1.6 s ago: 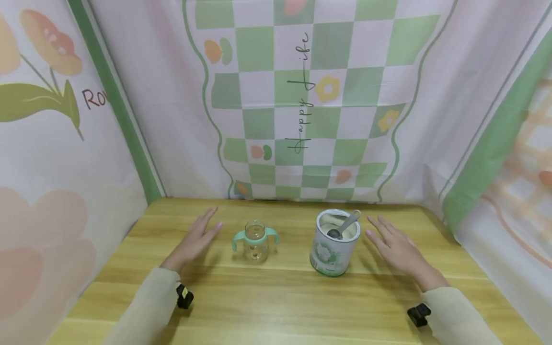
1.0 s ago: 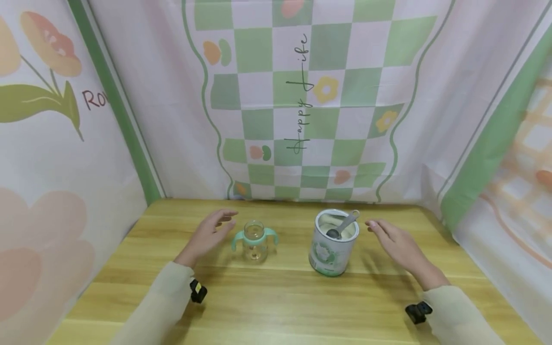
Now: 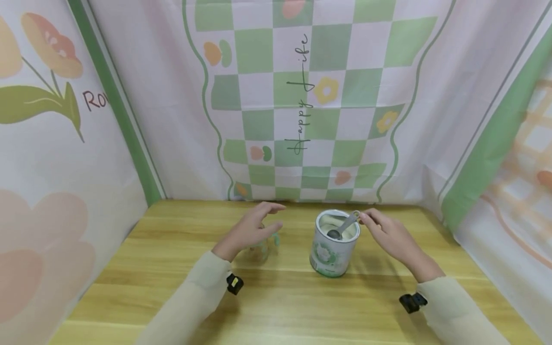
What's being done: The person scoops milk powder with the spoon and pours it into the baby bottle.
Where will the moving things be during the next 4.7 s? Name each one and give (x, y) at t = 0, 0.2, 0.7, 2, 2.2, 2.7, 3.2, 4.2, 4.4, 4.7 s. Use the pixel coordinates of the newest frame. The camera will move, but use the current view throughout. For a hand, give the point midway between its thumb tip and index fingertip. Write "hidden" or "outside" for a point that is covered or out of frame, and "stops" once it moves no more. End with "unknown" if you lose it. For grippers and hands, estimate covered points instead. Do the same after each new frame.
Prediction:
left hand: (296, 216) (305, 220) (327, 229) (349, 230) stops
right hand: (371, 216) (369, 215) (364, 215) (358, 218) (358, 220) (361, 216) (354, 221) (348, 225) (352, 224) (357, 219)

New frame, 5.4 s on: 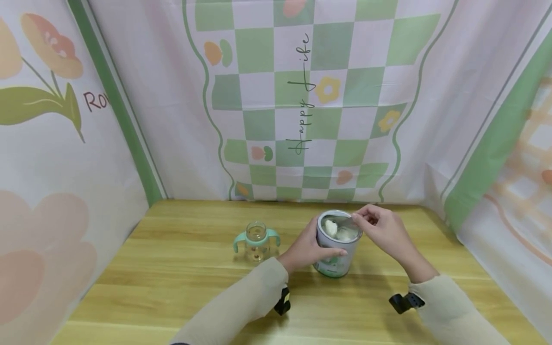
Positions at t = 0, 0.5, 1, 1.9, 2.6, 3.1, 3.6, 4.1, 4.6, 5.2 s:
metal measuring spoon: (343, 222) (343, 222) (346, 220) (343, 212) (330, 209) (313, 207) (299, 207) (282, 208) (272, 214) (268, 220)
left hand: (350, 231) (351, 231) (350, 231) (343, 223) (318, 212) (287, 214) (273, 227) (275, 233) stops
right hand: (364, 218) (369, 216) (372, 214) (371, 207) (357, 203) (341, 201) (327, 201) (308, 203) (294, 208) (287, 215)

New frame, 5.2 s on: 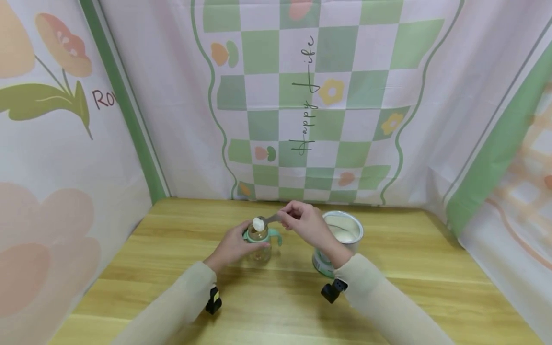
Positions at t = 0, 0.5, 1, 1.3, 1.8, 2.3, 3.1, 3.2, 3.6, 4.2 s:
metal measuring spoon: (270, 219) (268, 224) (267, 228) (266, 231) (265, 231) (266, 231) (265, 230) (265, 229) (267, 227) (276, 219)
right hand: (289, 215) (286, 221) (285, 231) (286, 235) (289, 242) (290, 238) (288, 237) (288, 238) (290, 234) (299, 217)

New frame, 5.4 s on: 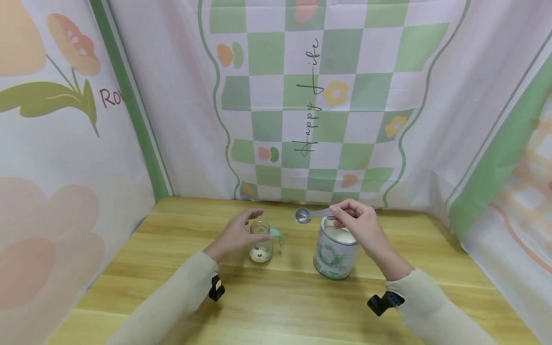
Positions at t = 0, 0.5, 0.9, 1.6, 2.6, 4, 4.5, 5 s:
metal measuring spoon: (315, 214) (333, 213) (345, 213) (351, 226) (349, 229) (338, 231) (338, 232) (345, 227)
left hand: (280, 223) (293, 210) (315, 216) (342, 229) (355, 234) stops
right hand: (343, 209) (361, 209) (372, 210) (373, 222) (366, 224) (351, 232) (355, 227) (366, 219)

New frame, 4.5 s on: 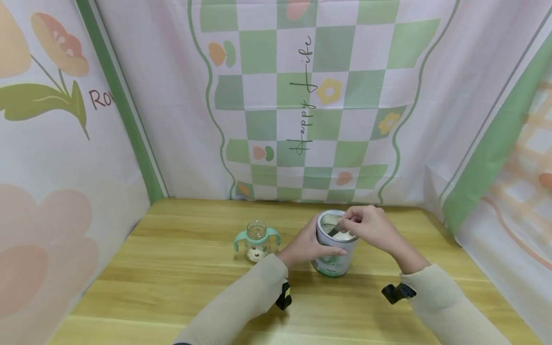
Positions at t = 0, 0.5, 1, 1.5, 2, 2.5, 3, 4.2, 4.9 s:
metal measuring spoon: (335, 230) (341, 225) (343, 224) (344, 221) (347, 218) (348, 216) (347, 215) (334, 210) (311, 211)
left hand: (352, 232) (351, 232) (352, 232) (351, 231) (350, 231) (349, 230) (342, 226) (316, 213) (293, 214)
right hand: (352, 224) (361, 216) (366, 216) (371, 213) (372, 212) (374, 210) (372, 209) (360, 204) (337, 204)

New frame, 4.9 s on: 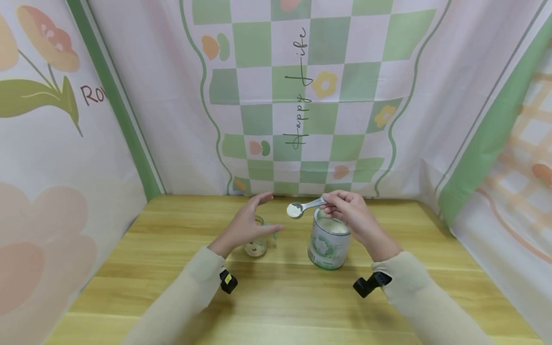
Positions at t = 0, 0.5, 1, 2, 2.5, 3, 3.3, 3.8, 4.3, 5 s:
metal measuring spoon: (307, 205) (293, 207) (283, 206) (267, 211) (265, 216) (263, 221) (262, 223) stops
left hand: (289, 209) (275, 216) (270, 227) stops
right hand: (333, 199) (320, 200) (310, 200) (291, 207) (286, 213) (281, 220) (281, 223) (281, 232) stops

